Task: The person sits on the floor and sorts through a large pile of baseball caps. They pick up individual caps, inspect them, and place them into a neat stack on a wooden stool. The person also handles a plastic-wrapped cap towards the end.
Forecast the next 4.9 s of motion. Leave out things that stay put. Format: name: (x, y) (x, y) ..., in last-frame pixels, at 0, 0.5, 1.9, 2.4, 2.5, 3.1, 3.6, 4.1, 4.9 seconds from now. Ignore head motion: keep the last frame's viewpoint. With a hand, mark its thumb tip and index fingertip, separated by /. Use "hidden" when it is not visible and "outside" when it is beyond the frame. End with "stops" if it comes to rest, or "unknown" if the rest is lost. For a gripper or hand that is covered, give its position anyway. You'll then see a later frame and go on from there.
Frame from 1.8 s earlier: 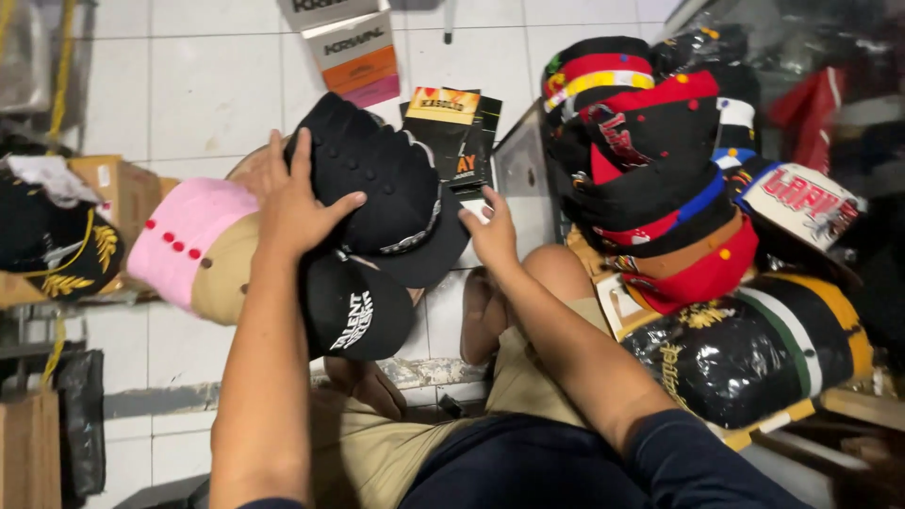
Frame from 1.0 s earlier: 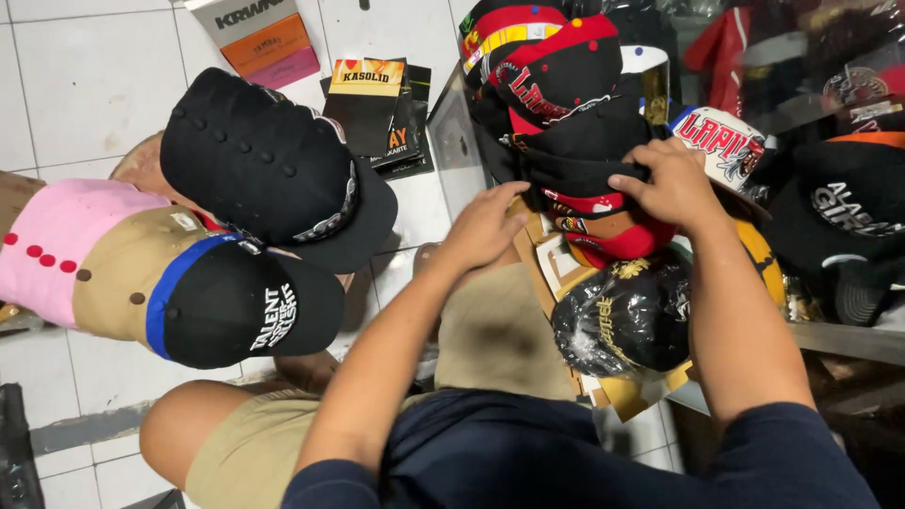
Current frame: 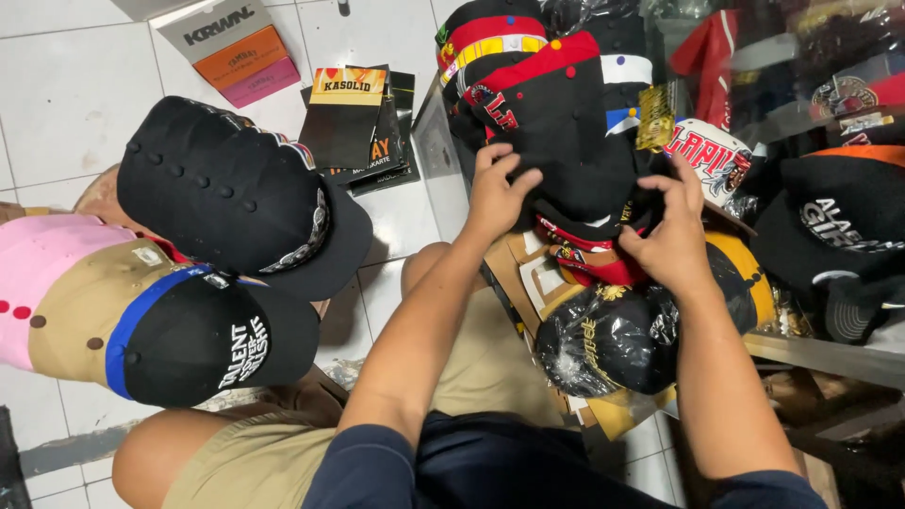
stack of red, black and brown caps: (566, 158) (567, 158) (566, 161) (574, 158) (572, 157) (566, 183) (601, 209) (602, 214) (588, 205)
left hand: (537, 176)/(526, 165) (530, 204)/(528, 193) (562, 250)/(532, 197) (558, 224)/(523, 173) (553, 217)/(501, 157) (516, 186)/(488, 171) (561, 250)/(525, 190) (549, 247)/(539, 201) (534, 225)/(536, 201)
right hand: (622, 236)/(639, 186) (613, 213)/(639, 198) (621, 237)/(642, 225) (639, 239)/(645, 224) (631, 236)/(639, 221) (517, 129)/(535, 76) (572, 192)/(615, 196) (537, 111)/(545, 101) (495, 130)/(501, 91)

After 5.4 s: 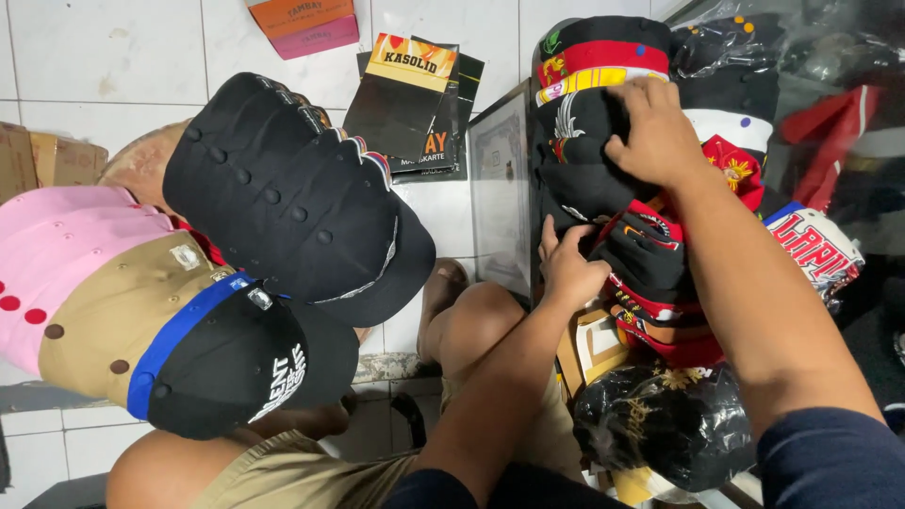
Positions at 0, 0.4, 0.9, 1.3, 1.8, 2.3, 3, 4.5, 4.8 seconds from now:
stack of red, black and brown caps: (670, 269) (664, 270) (657, 269) (652, 272) (670, 253) (684, 311) stops
black cap with green leaf embroidery: (597, 33) (597, 33) (589, 52) (590, 56) outside (618, 276) (405, 298) (382, 247) (368, 244)
left hand: (601, 267)/(591, 231) (601, 264)/(582, 231) (597, 262)/(581, 233) (594, 260)/(578, 231) (573, 261)/(561, 228) (518, 408)/(544, 358) (398, 423)/(386, 371) (286, 224)/(222, 167) (248, 167)/(146, 113)
right hand: (616, 143)/(617, 92) (608, 149)/(602, 98) (602, 77)/(617, 33) (612, 64)/(627, 34) (859, 4)/outside (694, 331)/(697, 283) (425, 365)/(422, 348) (399, 287)/(426, 240) (357, 311)/(411, 236)

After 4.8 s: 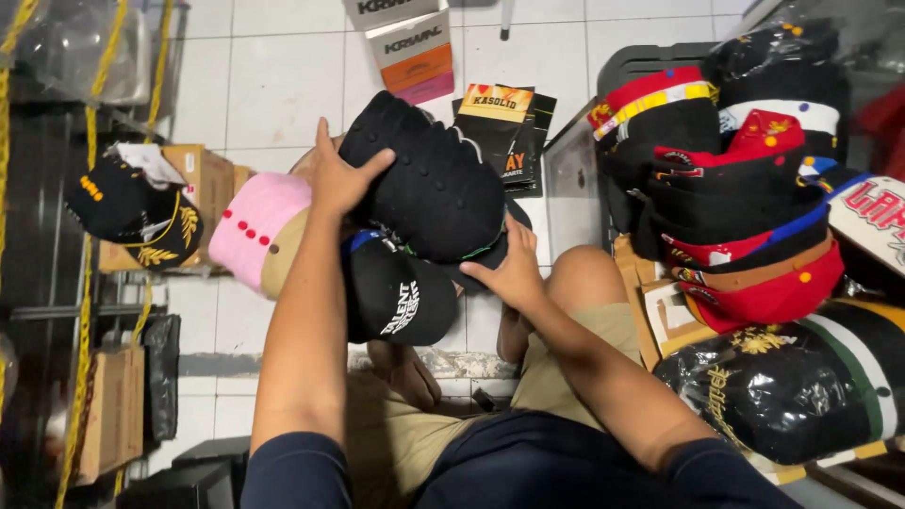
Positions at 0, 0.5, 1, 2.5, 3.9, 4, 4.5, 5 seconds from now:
stack of black caps: (420, 173) (414, 163) (404, 166) (411, 150) stops
stack of red, black and brown caps: (742, 229) (742, 229) (742, 229) (793, 247) (712, 237) (716, 233) (722, 224) (716, 224)
black cap with green leaf embroidery: (467, 223) (455, 214) (441, 213) (466, 198) stops
black cap with colorful patches: hidden hidden hidden (807, 137) (781, 166) (789, 159) (791, 146) (891, 82)
left hand: (389, 156)/(324, 124) (372, 136)/(364, 132) (369, 136)/(332, 92) (712, 296)/(719, 238) (641, 211)/(608, 185) (633, 216)/(602, 179) (680, 200)/(629, 165) (663, 213)/(625, 173)
right hand: (462, 269)/(504, 211) (439, 259)/(491, 199) (443, 248)/(489, 189) (723, 282)/(767, 282) (810, 175)/(817, 185) (818, 173)/(826, 182) (823, 150)/(836, 146) outside

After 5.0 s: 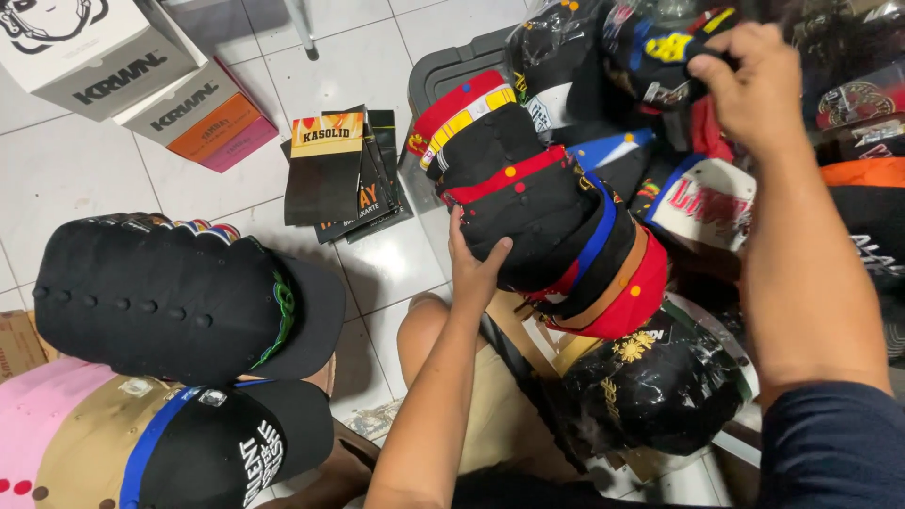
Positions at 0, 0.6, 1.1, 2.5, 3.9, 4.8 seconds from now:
stack of red, black and brown caps: (559, 240) (582, 259) stops
black cap with colorful patches: (665, 59) (520, 191) (459, 213) (260, 425) (27, 493) (52, 504)
black cap with silver lettering: hidden hidden (603, 141) (399, 385) (376, 236) (380, 235)
left hand: (505, 244)/(457, 209) (497, 277)/(490, 244) (452, 292)/(446, 257) (406, 427)/(352, 385) (191, 402)/(141, 443) (201, 414)/(179, 434)
right hand: (700, 67)/(709, 53) (586, 106)/(577, 111) (630, 147)/(638, 143) (372, 325)/(368, 304) (441, 274)/(457, 291) (448, 271)/(455, 276)

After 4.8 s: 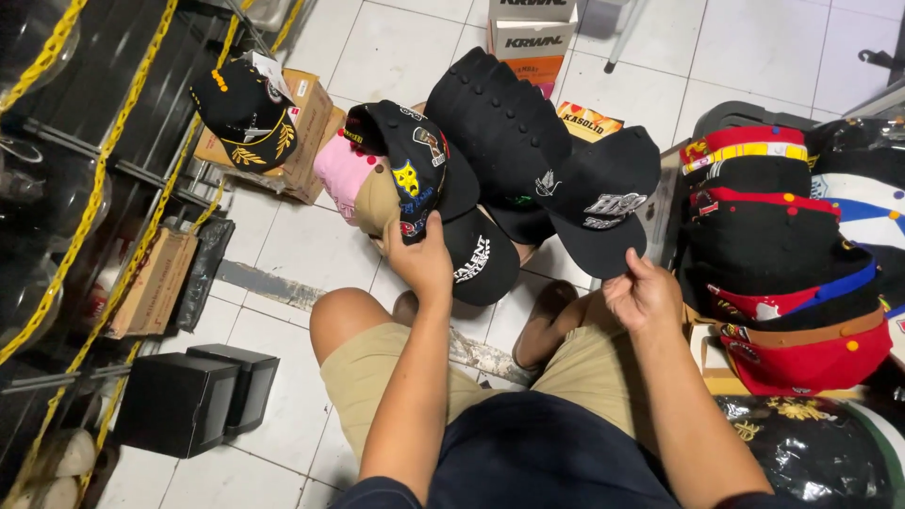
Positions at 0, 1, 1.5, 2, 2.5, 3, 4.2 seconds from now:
black cap with green leaf embroidery: (518, 191) (537, 176) (553, 233) (547, 246) (560, 210) (558, 212) (545, 175)
black cap with colorful patches: (410, 167) (418, 169) (418, 169) (418, 169) (418, 169) (418, 169) (589, 217)
black cap with silver lettering: (601, 195) (654, 219) (696, 182) (549, 193) (546, 191) hidden hidden
left hand: (437, 211)/(413, 214) (536, 199)/(523, 148) (501, 249)/(507, 234) (488, 246)/(497, 240) (518, 201)/(525, 181) (527, 217)/(541, 197) (563, 252)/(587, 185)
right hand: (632, 256)/(637, 263) (676, 268)/(679, 268) (704, 236)/(718, 234) (600, 233)/(581, 233) (597, 240)/(582, 243) (564, 235)/(583, 245) (592, 251)/(608, 246)

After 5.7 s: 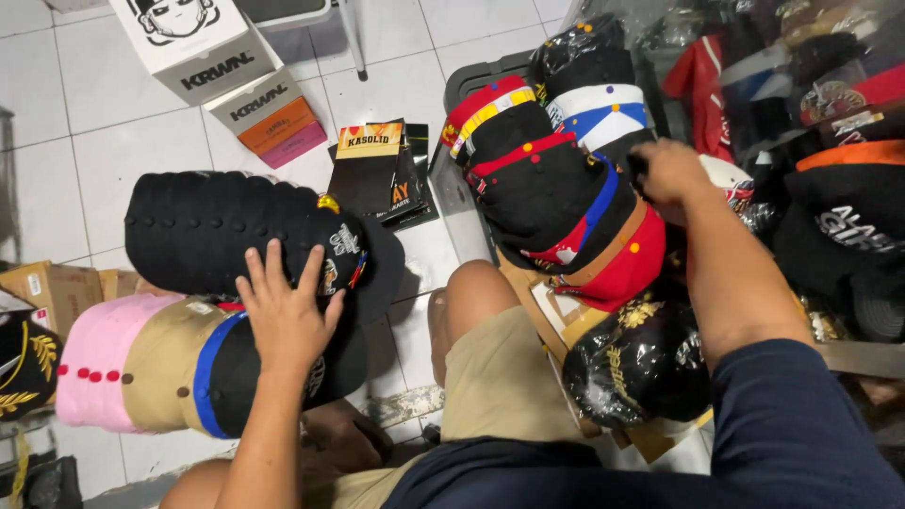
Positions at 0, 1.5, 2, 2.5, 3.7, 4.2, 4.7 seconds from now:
black cap with red lettering: (643, 170) (642, 95) (608, 79) (691, 145) (673, 221) (684, 168) (684, 168)
left hand: (340, 291)/(319, 246) (341, 289)/(317, 242) (341, 290)/(310, 251) (336, 293)/(307, 250) (331, 293)/(301, 252) (332, 290)/(300, 250) (332, 298)/(302, 259)
right hand: (641, 169)/(641, 151) (674, 119)/(668, 102) (694, 51)/(686, 36) (739, 122)/(734, 112) (649, 182)/(660, 172) (625, 168)/(635, 162) (573, 128)/(584, 88)

